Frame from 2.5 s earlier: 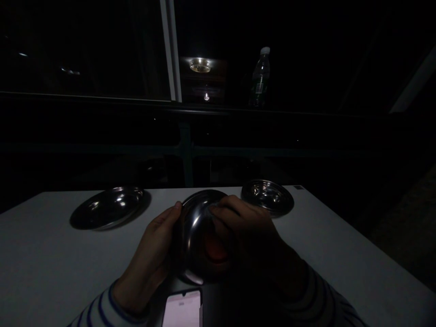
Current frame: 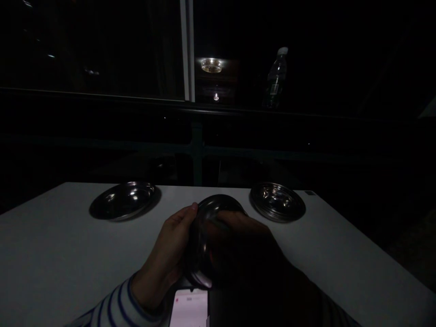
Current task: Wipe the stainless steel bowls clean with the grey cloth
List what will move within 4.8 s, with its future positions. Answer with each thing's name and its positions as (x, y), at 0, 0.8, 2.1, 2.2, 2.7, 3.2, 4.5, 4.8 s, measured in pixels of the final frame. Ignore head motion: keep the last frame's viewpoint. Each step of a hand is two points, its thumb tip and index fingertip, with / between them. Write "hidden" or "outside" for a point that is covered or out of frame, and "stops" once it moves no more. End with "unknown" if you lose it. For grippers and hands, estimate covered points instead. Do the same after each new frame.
stainless steel bowl: (218, 241) (215, 230) (207, 214) (202, 208) (205, 212) (221, 234) (201, 211) (195, 204)
small grey cloth: hidden hidden (191, 238) (197, 233) (194, 239) hidden (231, 206) (215, 214)
left hand: (204, 206)/(207, 213) (198, 202)/(202, 210) (173, 196)/(182, 194) (171, 194)/(180, 191) (180, 195)/(186, 196) (202, 204)/(203, 214) (172, 192)/(178, 191) (165, 193)/(171, 186)
right hand: (207, 246)/(207, 234) (197, 256)/(191, 251) (203, 244)/(194, 235) (207, 243)/(197, 234) (203, 247)/(193, 240) (203, 245)/(199, 227) (237, 207)/(230, 190) (221, 225)/(216, 207)

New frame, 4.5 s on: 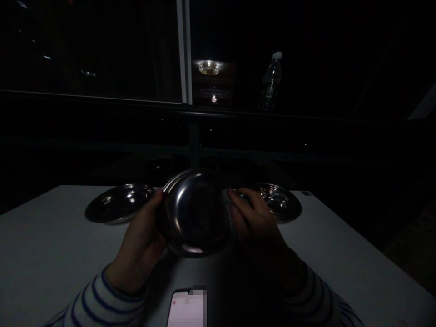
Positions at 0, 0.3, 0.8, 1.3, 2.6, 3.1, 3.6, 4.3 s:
stainless steel bowl: (198, 213) (193, 206) (197, 205) (201, 212) (210, 230) (211, 232) (206, 222) (204, 215)
small grey cloth: (228, 207) (212, 216) (204, 225) (208, 225) (220, 218) (214, 225) (206, 238) (209, 232)
left hand: (169, 194)/(176, 193) (163, 195)/(168, 188) (164, 193)/(173, 192) (168, 194)/(176, 196) (189, 201)/(192, 209) (190, 203)/(193, 210) (181, 200)/(186, 204) (174, 193)/(182, 196)
right hand: (234, 208)/(227, 192) (218, 227)/(213, 208) (212, 237)/(204, 224) (217, 237)/(208, 227) (221, 227)/(220, 227) (218, 231)/(218, 234) (209, 244)/(209, 245) (214, 238)/(213, 243)

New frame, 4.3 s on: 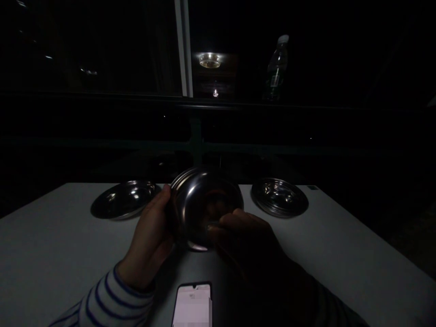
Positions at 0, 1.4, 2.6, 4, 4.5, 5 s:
stainless steel bowl: (206, 210) (210, 220) (211, 220) (203, 207) (207, 209) (211, 217)
small grey cloth: (212, 227) (224, 210) (225, 208) (220, 218) (214, 224) (216, 212)
left hand: (175, 188)/(183, 192) (188, 195)/(192, 200) (185, 193)/(188, 200) (172, 187)/(179, 190) (177, 189)/(185, 193) (182, 193)/(191, 197)
right hand: (217, 234)/(216, 239) (226, 219)/(224, 218) (231, 213)/(229, 213) (224, 223)/(224, 226) (219, 230)/(217, 231) (225, 224)/(219, 209)

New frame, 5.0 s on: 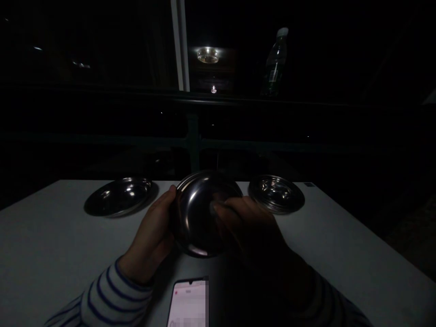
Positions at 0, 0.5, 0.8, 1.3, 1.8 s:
stainless steel bowl: (208, 213) (214, 216) (215, 219) stops
small grey cloth: (214, 209) (203, 220) (209, 217) (202, 226) (217, 210)
left hand: (179, 190)/(188, 194) (182, 190)/(192, 197) (184, 191)/(191, 198) (188, 193)/(193, 200) (190, 194)/(195, 200)
right hand: (223, 220)/(217, 206) (215, 237)/(207, 218) (219, 228)/(212, 214) (211, 238)/(204, 225) (220, 227)/(214, 214)

